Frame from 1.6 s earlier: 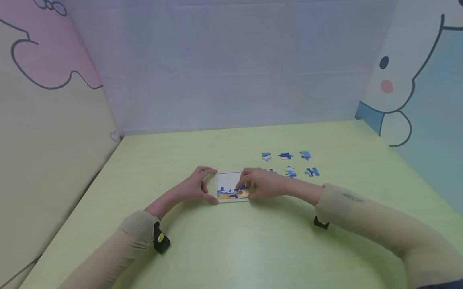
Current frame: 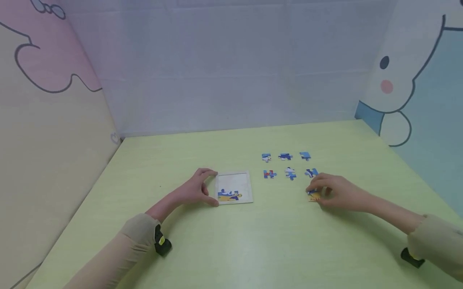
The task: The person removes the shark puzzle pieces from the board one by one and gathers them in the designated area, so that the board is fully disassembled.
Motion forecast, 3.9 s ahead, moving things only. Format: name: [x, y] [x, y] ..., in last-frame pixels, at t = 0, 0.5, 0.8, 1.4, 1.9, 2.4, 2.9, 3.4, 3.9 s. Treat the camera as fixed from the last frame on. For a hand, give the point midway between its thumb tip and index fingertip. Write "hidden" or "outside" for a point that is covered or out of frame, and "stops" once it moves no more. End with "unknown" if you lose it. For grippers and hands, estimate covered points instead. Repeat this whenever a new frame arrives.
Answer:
right hand: [311, 197] [318, 193] [318, 192] [320, 191] [320, 192] [320, 192] [315, 186] [285, 174] [250, 179]

